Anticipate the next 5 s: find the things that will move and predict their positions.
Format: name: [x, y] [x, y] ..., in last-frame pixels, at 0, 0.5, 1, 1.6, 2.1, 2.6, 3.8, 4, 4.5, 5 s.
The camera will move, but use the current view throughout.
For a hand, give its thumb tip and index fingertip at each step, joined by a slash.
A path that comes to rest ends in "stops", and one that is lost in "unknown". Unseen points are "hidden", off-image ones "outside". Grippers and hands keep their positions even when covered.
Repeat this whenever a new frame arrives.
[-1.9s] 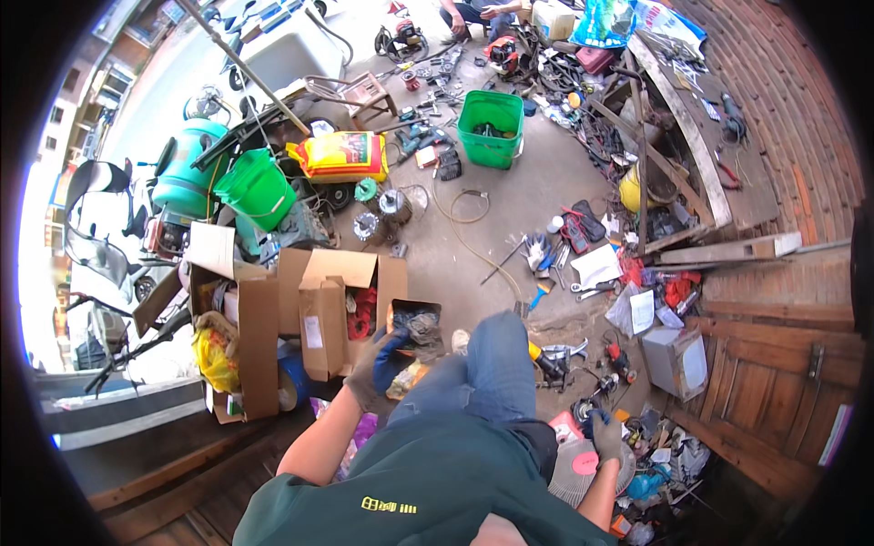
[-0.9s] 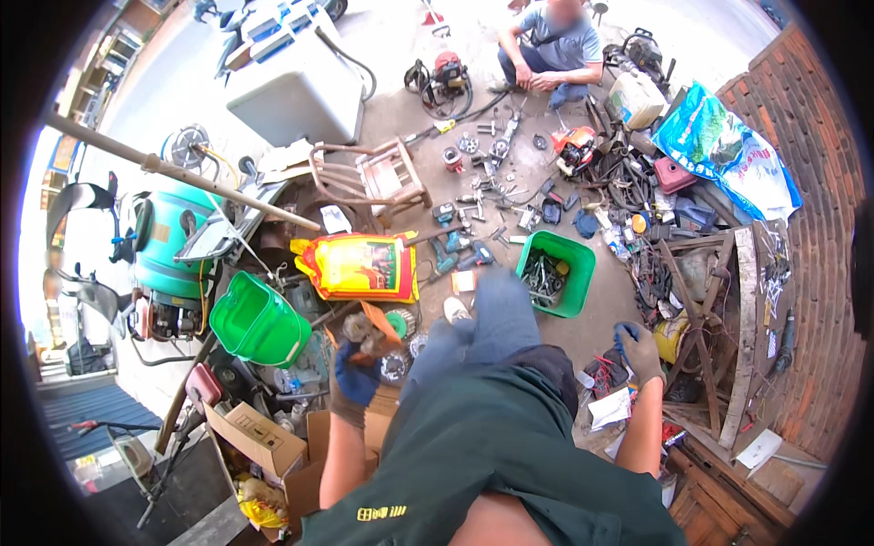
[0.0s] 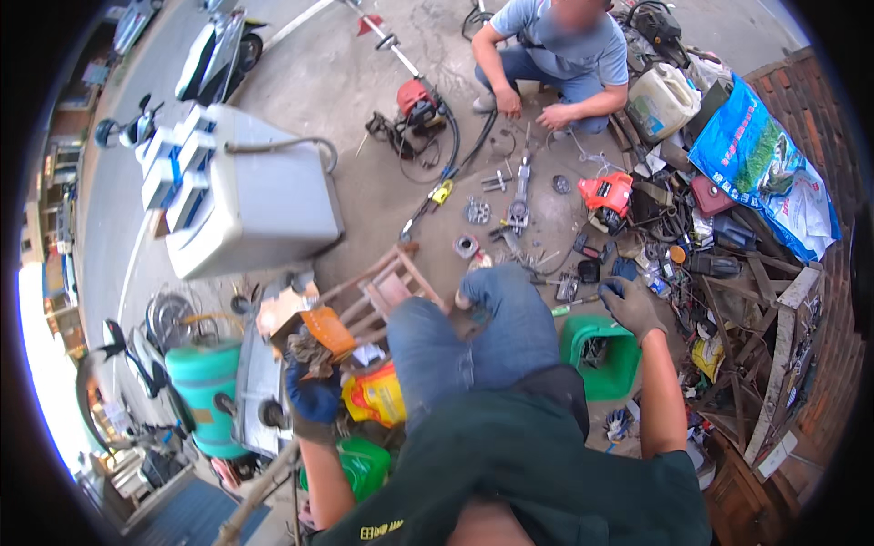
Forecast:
orange carton with plastic bag of blue grease: [317, 340] [380, 176] [475, 178] [491, 191] stops
left hand: [293, 366]/[302, 345] [358, 178]/[371, 177] [469, 175]/[470, 177] [483, 187]/[482, 186] [474, 184]/[479, 178] [490, 180]/[492, 174] [487, 167]/[493, 163] [480, 160]/[482, 158] [479, 183]/[477, 186] [468, 189]/[463, 189]
right hand: [604, 292]/[603, 286] [570, 261]/[576, 259] [544, 235]/[545, 228] [503, 267]/[508, 263] [484, 205]/[496, 211] [491, 205]/[500, 201] [517, 189]/[526, 191] [517, 190]/[523, 190] [495, 193]/[501, 190] [498, 190]/[505, 189]

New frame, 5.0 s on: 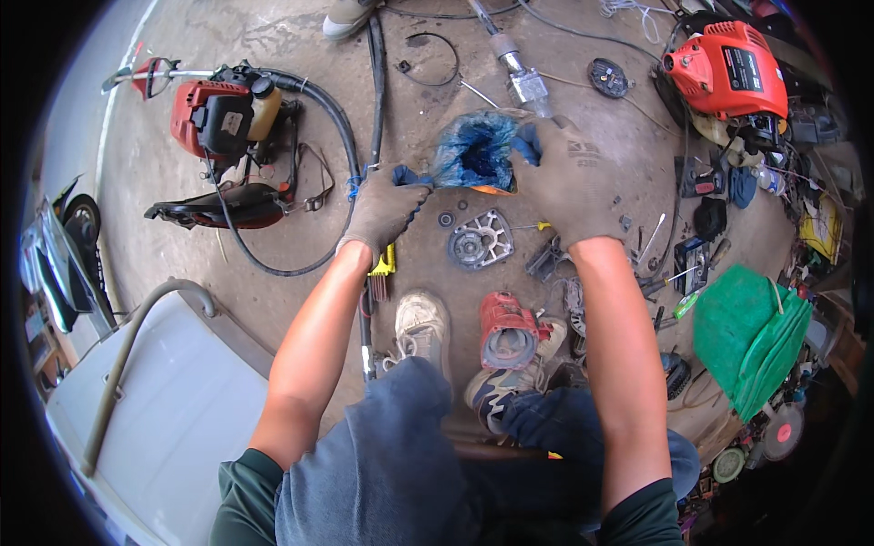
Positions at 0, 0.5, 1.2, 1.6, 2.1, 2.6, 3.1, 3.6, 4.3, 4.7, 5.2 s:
thin grease applicator stick: hidden hidden hidden hidden hidden hidden hidden hidden [532, 186] [616, 201] [604, 217]
left hand: [428, 186]/[417, 194] [435, 191]/[432, 190] [437, 188]/[433, 183] [440, 187]/[432, 189] [445, 187]/[436, 191] [447, 192]/[438, 184] [452, 194]/[442, 190] [447, 201]/[442, 193] [440, 209]/[434, 191] [428, 202]/[427, 200] [414, 208]/[415, 203]
right hand: [516, 153]/[531, 137] [517, 150]/[524, 139] [521, 159]/[526, 139] [543, 173]/[554, 159] [510, 152]/[521, 134] [528, 153]/[536, 152] [525, 168]/[533, 166] [528, 182]/[530, 194] [561, 193]/[553, 196] [659, 232]/[649, 226] [632, 246]/[621, 241]

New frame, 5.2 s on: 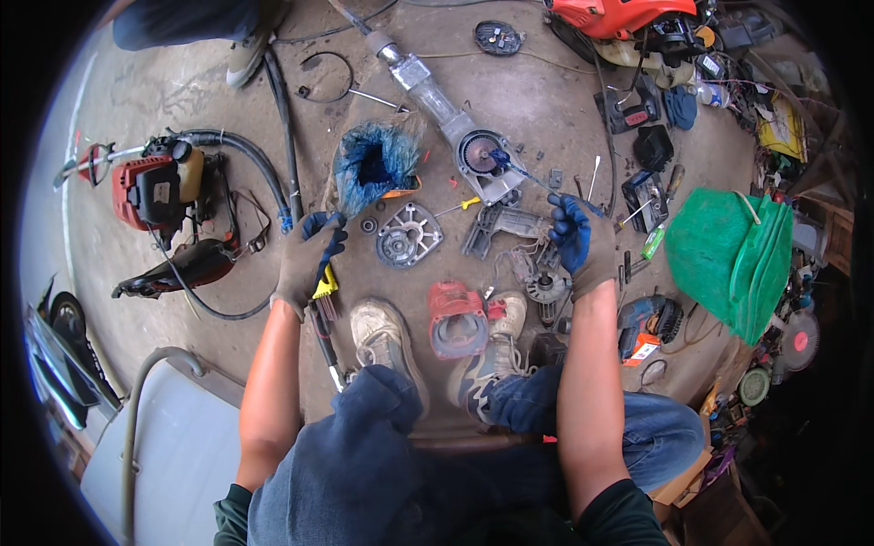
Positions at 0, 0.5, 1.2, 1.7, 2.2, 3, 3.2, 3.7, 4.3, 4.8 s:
thin grease applicator stick: [530, 177] [521, 190] [513, 165] [527, 172] [528, 143] [530, 165] [527, 163] [528, 163] [519, 162] [524, 168]
left hand: [336, 223]/[339, 218] [339, 226]/[342, 222] [345, 226]/[348, 225] [349, 230]/[350, 230] stops
right hand: [567, 198]/[555, 197] [549, 216]/[540, 215] [522, 162]/[537, 156] [557, 164]/[563, 159] [559, 141]/[566, 139] [562, 159]/[566, 158] [557, 159]/[563, 157] [556, 162]/[561, 153] [539, 163]/[546, 152] [553, 168]/[557, 156]

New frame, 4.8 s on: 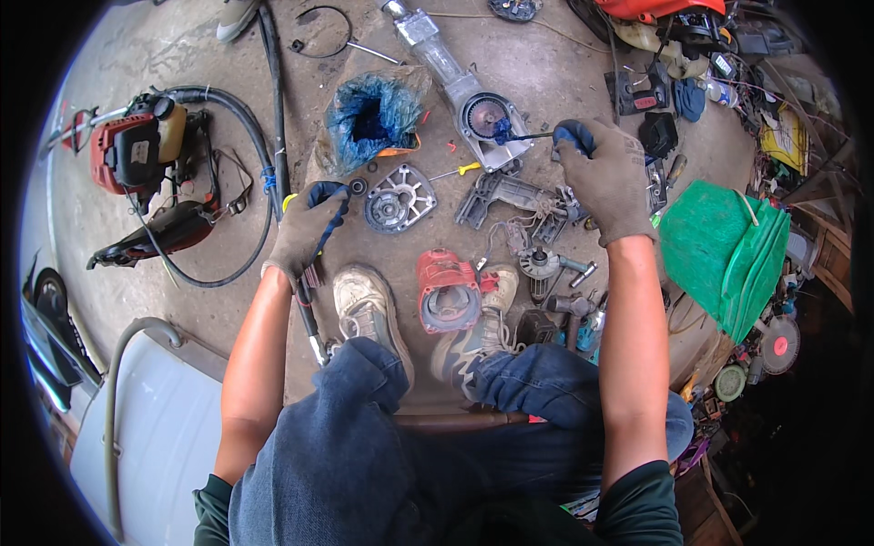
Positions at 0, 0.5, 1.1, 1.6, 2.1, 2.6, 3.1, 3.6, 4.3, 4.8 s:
left hand: [341, 195]/[344, 194] [342, 192]/[345, 194] [342, 194]/[346, 195] [343, 196]/[345, 196] [343, 196]/[346, 197] [344, 198]/[345, 199] [347, 199]/[350, 197] [352, 200]/[351, 198] [375, 203]/[375, 200] [372, 204]/[370, 202]
right hand: [564, 140]/[569, 128] [536, 149]/[538, 128] [555, 146]/[558, 127] [545, 147]/[547, 130] [551, 154]/[555, 130] [568, 153]/[569, 137] [566, 147]/[568, 135] [563, 143]/[566, 133] [558, 148]/[562, 138] [557, 150]/[562, 140]

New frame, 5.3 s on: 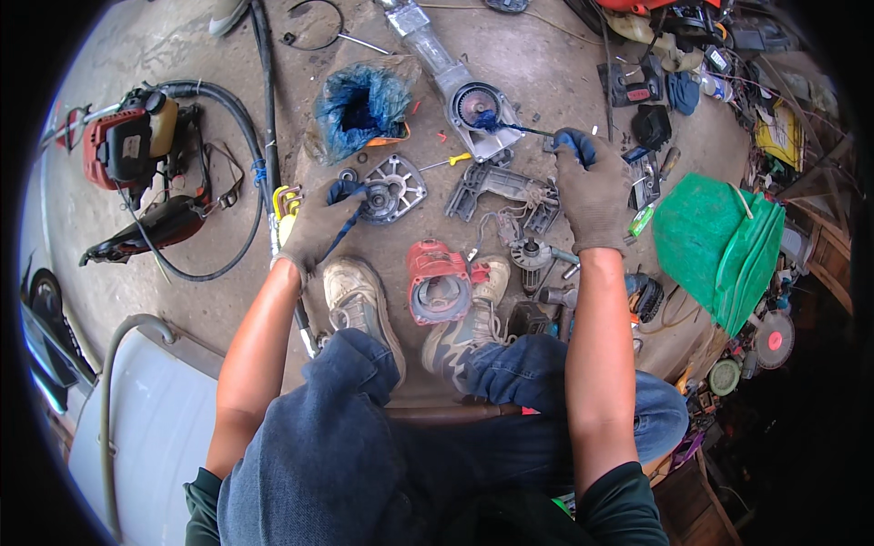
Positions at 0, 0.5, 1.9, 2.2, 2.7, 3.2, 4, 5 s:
right hand: [563, 143]/[568, 133] [550, 144]/[555, 137] [550, 151]/[555, 130] [554, 147]/[552, 121] [542, 155]/[538, 130] [558, 153]/[558, 127] [549, 157]/[553, 136] [548, 147]/[553, 132]

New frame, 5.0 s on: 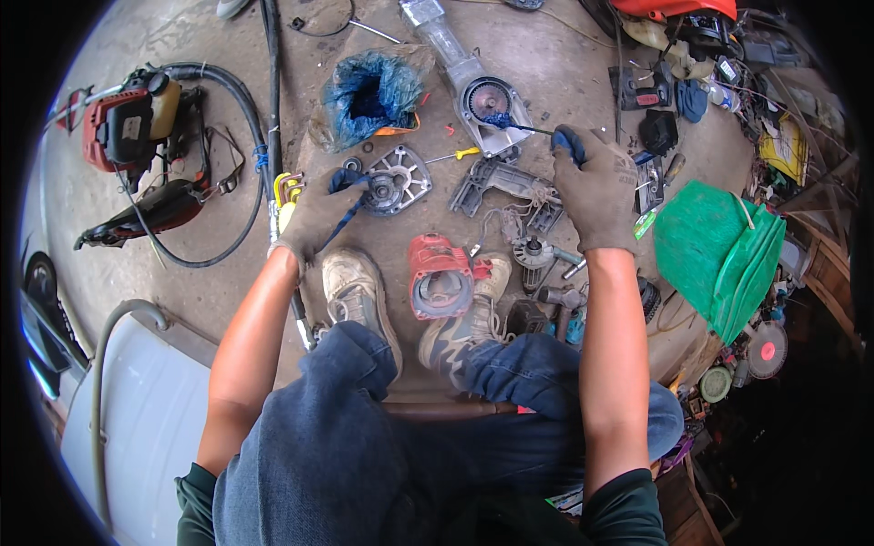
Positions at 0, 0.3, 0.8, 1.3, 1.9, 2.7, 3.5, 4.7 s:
thin grease applicator stick: [531, 130] [529, 110] [538, 107] [543, 119] [541, 124] [544, 123] [527, 134] [533, 135]
right hand: [558, 146]/[563, 131] [556, 127]/[561, 110] [572, 124]/[572, 120] [582, 141]/[573, 138] [580, 153]/[573, 150] [579, 148]/[570, 145] [565, 152]/[563, 157] [570, 159]/[565, 162]

